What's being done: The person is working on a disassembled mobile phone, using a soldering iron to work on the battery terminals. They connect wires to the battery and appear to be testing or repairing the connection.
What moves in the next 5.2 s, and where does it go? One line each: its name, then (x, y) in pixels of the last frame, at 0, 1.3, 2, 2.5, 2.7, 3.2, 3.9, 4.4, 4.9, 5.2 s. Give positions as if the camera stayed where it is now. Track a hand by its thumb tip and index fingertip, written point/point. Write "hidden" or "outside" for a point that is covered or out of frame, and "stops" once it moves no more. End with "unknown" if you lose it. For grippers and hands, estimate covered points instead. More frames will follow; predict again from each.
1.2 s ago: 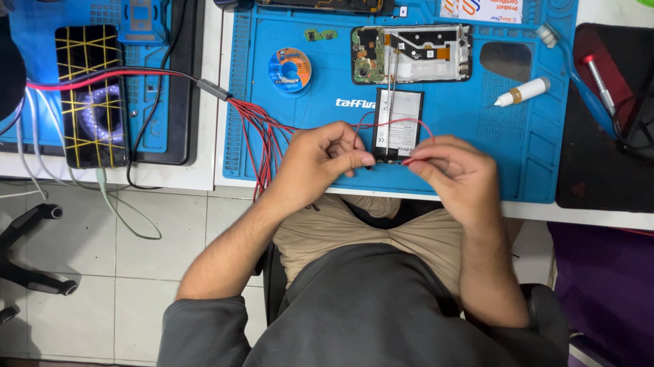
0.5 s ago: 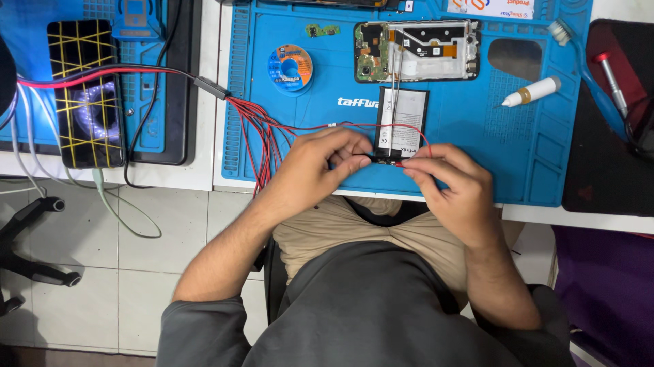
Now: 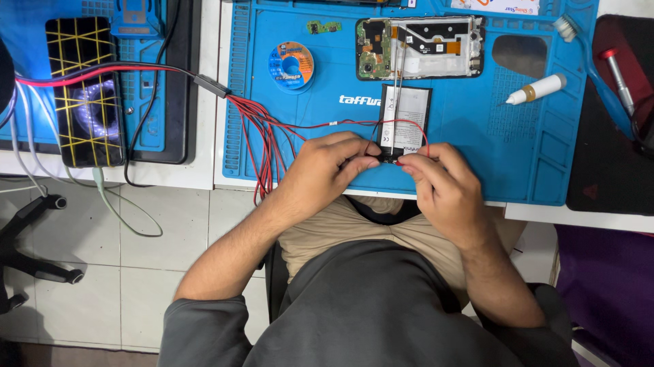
red test lead with clip: (400, 161) (398, 161) (401, 162) (399, 164) (398, 163) (399, 163) (450, 162) (406, 162) (399, 164) (398, 163)
black test lead with clip: (379, 158) (378, 158) (379, 159) (380, 160) (380, 161) (380, 161) (363, 147) (364, 147) (373, 159) (379, 160)
left hand: (377, 164)/(375, 152) (376, 166)/(377, 154) (376, 165)/(373, 154) (377, 168)/(376, 157) (377, 168)/(376, 157) (378, 168)/(376, 157) (356, 147)/(357, 143) (357, 145)/(355, 143) (370, 163)/(365, 154) (377, 166)/(370, 157)
right hand: (407, 165)/(403, 157) (403, 166)/(401, 159) (407, 165)/(405, 159) (404, 168)/(402, 161) (406, 169)/(402, 161) (405, 170)/(401, 163) (452, 159)/(448, 156) (414, 162)/(415, 156) (403, 163)/(403, 159) (402, 164)/(403, 160)

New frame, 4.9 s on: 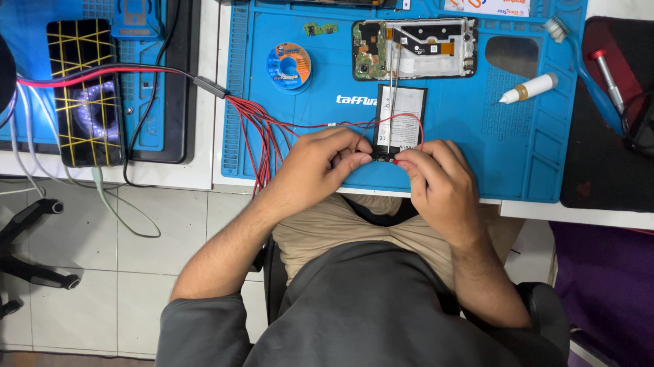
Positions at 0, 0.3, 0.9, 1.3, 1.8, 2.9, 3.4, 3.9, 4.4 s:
black test lead with clip: (372, 156) (377, 157) (377, 158) (376, 157) (377, 156) (381, 148) (353, 113) (373, 141) (378, 148)
left hand: (368, 160)/(364, 151) (376, 163)/(369, 154) (376, 164)/(369, 154) (376, 163)/(367, 156) (376, 162)/(368, 154) (377, 154)/(371, 146) (343, 108)/(346, 113) (368, 134)/(364, 132) (376, 152)/(370, 142)

